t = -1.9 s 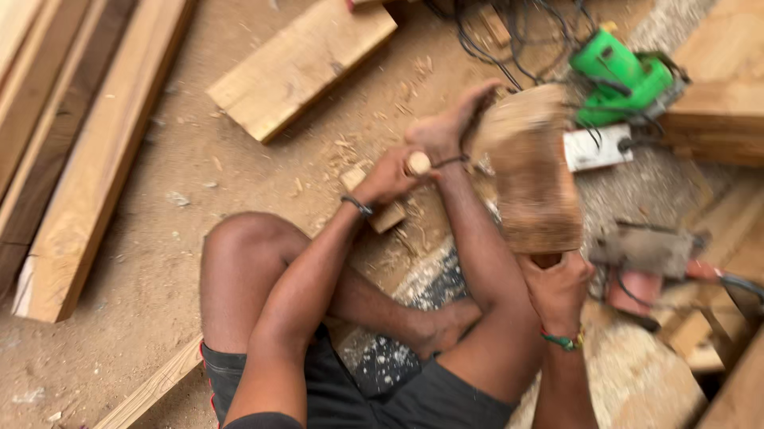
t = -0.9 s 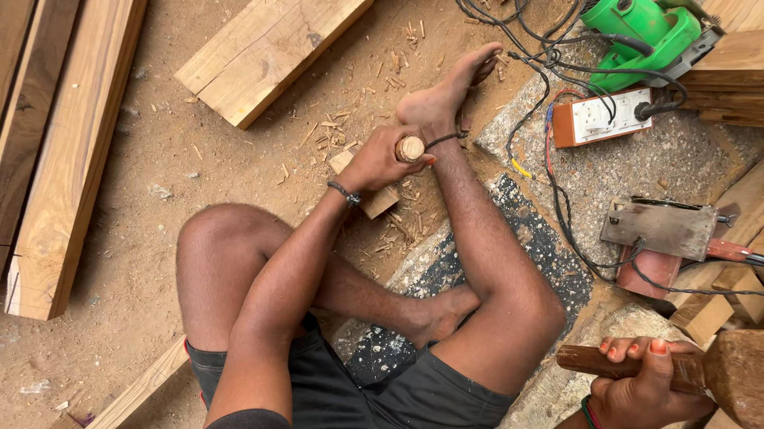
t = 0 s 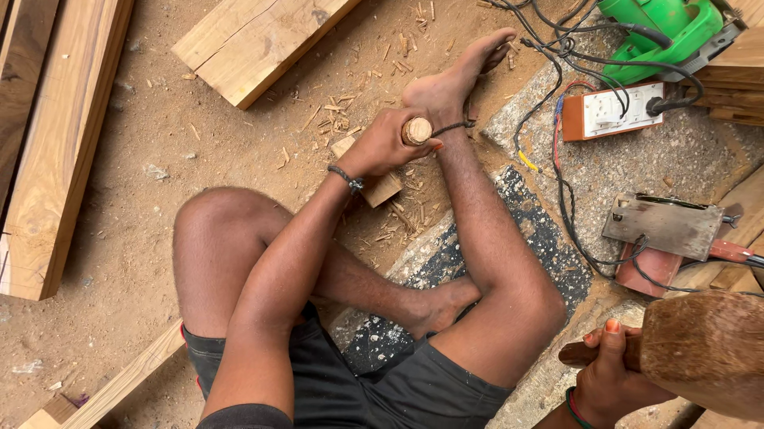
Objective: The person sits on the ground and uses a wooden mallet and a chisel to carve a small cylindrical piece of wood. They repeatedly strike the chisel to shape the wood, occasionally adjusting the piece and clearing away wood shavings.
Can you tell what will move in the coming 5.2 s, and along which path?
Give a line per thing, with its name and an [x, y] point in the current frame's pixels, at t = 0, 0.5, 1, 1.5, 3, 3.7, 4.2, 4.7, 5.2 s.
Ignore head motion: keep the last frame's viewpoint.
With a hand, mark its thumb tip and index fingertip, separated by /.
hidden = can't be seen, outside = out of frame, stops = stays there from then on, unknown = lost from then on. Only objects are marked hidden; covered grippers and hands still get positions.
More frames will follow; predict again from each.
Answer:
wooden mallet: [680, 349] [744, 331] [473, 152] [621, 282] [541, 373] stops
wooden-handled chisel: [414, 132] [414, 138] [409, 126] [403, 114] [434, 318] [466, 304] [462, 304] [484, 306] [485, 309]
long narrow wooden plank: [146, 362] [146, 362] [146, 362] [146, 362] [146, 362] [196, 328] [194, 338] [191, 336] [200, 355]
left hand: [440, 148]/[424, 142] [438, 154]/[426, 144] [431, 126]/[430, 109] [431, 126]/[419, 116] [450, 401]/[453, 339] [210, 359]/[183, 320] [197, 346]/[152, 324] [184, 364]/[152, 344] [190, 384]/[160, 368]
right hand: [617, 324]/[680, 334] [643, 286]/[704, 293] [506, 213]/[532, 207] [593, 277]/[628, 273] [405, 310]/[409, 297] [439, 318]/[427, 313] [436, 309]/[426, 304] [458, 307]/[448, 300] [457, 308]/[445, 301]

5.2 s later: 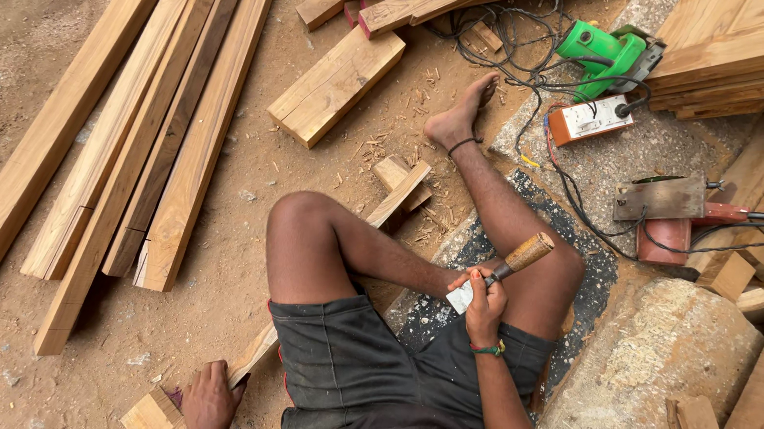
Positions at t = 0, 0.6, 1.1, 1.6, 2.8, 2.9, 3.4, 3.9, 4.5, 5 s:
wooden mallet: [566, 322] [566, 322] [566, 322] [546, 311] [549, 316] [547, 312] [549, 316] [707, 358] [614, 237] [638, 226]
wooden-handled chisel: [501, 271] [439, 220] [398, 174] [405, 180] [404, 181] [407, 184] [407, 181] [406, 183] [407, 192] [379, 166]
long narrow wooden plank: [257, 350] [220, 370] stops
left hand: [245, 385]/[221, 367] [429, 243]/[444, 190] [416, 185]/[410, 177] [421, 190]/[416, 181] [423, 192]/[416, 184] [426, 196]/[416, 186] [426, 192]/[417, 182] [424, 195]/[414, 186] [421, 203]/[414, 192] [399, 172]/[391, 167]
right hand: [477, 272]/[467, 271] [428, 237]/[429, 229] [549, 312]/[551, 304] [443, 99]/[489, 58] [441, 94]/[485, 72] [439, 92]/[485, 67] [449, 85]/[478, 72] [436, 93]/[485, 66] [438, 173]/[466, 148] [557, 292]/[560, 293]

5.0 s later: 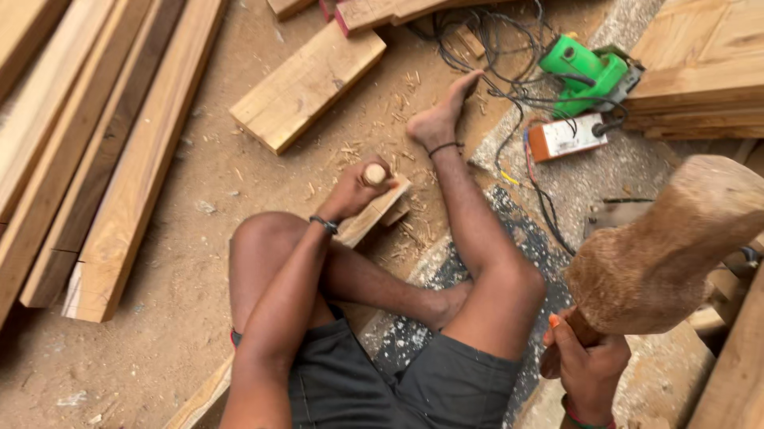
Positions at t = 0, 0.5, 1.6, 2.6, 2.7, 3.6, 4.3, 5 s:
wooden mallet: [645, 262] [548, 317] [556, 306] [555, 301] [555, 301] hidden [597, 269] [549, 323]
wooden-handled chisel: [374, 176] [407, 177] [416, 178] [418, 174] [418, 172] [418, 173] [370, 154] [449, 263]
left hand: [396, 184]/[386, 177] [425, 190]/[418, 182] [435, 192]/[426, 183] [435, 187]/[429, 176] [436, 187]/[429, 175] [436, 186]/[432, 172] [394, 163]/[381, 160] [475, 275]/[462, 264]
right hand: [557, 318]/[560, 319] [503, 361]/[507, 360] [513, 346]/[514, 353] [419, 107]/[430, 105] [418, 101]/[431, 98] [433, 137]/[451, 125] [555, 324]/[573, 330] [538, 322]/[578, 308]

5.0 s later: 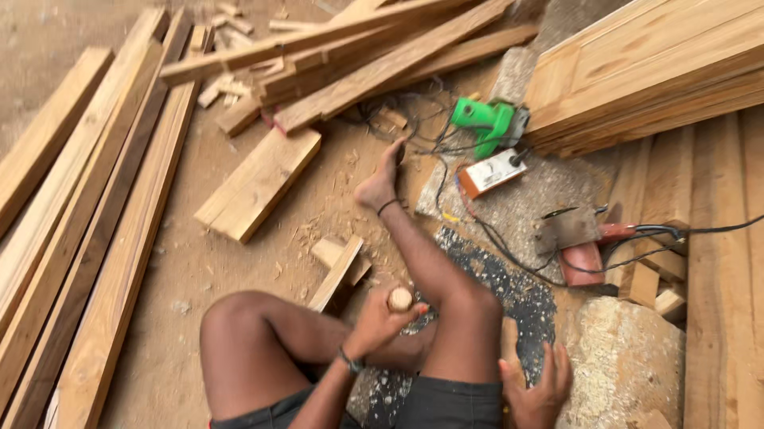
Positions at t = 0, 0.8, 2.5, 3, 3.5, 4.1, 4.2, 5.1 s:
wooden-handled chisel: [399, 300] [422, 312] [461, 294] [457, 290] [450, 284] [464, 293] [459, 298] [448, 292]
long narrow wooden plank: [334, 276] [334, 276] outside hidden hidden outside outside outside
left hand: [425, 307]/[412, 299] outside outside unknown
right hand: [503, 347]/[540, 325] [408, 339]/[398, 335] [442, 299]/[441, 303] [441, 295]/[441, 302] [433, 288]/[434, 292] [446, 299]/[443, 303] [442, 302]/[440, 305] [433, 300]/[431, 302]

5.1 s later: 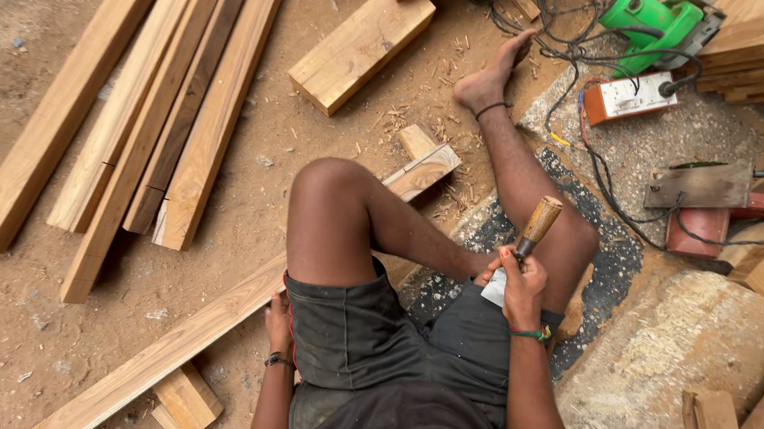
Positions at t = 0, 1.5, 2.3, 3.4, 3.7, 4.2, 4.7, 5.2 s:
wooden-handled chisel: [524, 247] [399, 135] [544, 82] [638, 195] [602, 211] [588, 221] [550, 214] [514, 201]
long narrow wooden plank: [227, 310] [283, 218] [272, 263] [266, 303] [262, 310] [271, 304] [290, 271] [284, 238]
small wooden support block: [418, 143] [414, 161] [440, 141] stops
left hand: [269, 296]/[278, 293] [274, 314]/[247, 289] [289, 319]/[252, 295] [288, 317]/[272, 299] [301, 317]/[275, 294] [301, 321]/[277, 290] stops
right hand: [504, 251]/[501, 252] [410, 143]/[413, 145] [522, 93]/[515, 99] [609, 193]/[597, 196] [581, 208]/[571, 214] [567, 216]/[560, 219] [529, 215]/[527, 218] [494, 203]/[492, 205]

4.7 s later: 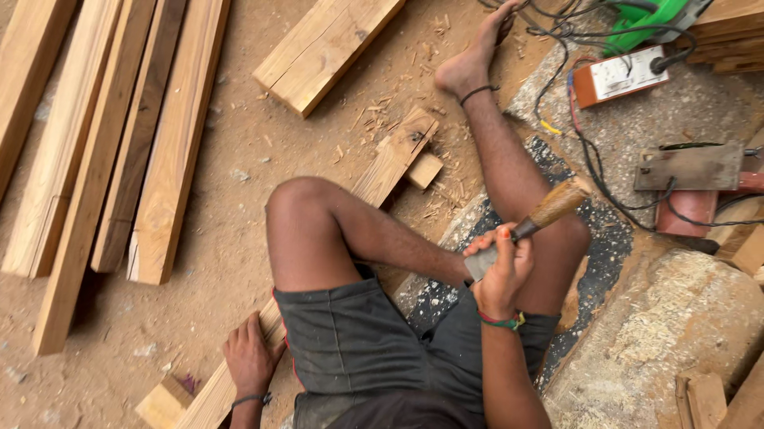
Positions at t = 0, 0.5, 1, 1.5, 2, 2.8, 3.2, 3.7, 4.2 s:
wooden mallet: [569, 304] [569, 304] [569, 304] [569, 304] [569, 304] [585, 345] [591, 320] [713, 303] [664, 245]
wooden-handled chisel: [525, 226] [487, 212] [472, 210] [436, 176] [410, 137] [436, 140] [436, 161] [441, 156] [458, 155]
long narrow wooden plank: [257, 343] [243, 302] [393, 141] stops
left hand: [285, 338]/[253, 311] [282, 338]/[250, 309] [266, 287]/[247, 273] [454, 180]/[452, 175] [434, 149]/[421, 139] [458, 157]/[446, 153] [455, 181]/[443, 171] [457, 176]/[447, 168] [473, 172]/[469, 160]
right hand: [504, 229]/[502, 230] [467, 215]/[465, 217] [456, 213]/[453, 211] [423, 198]/[435, 188] [609, 303]/[613, 302] [554, 361]/[568, 353] [560, 363]/[567, 365] [652, 315]/[667, 315] [661, 249]/[671, 251]

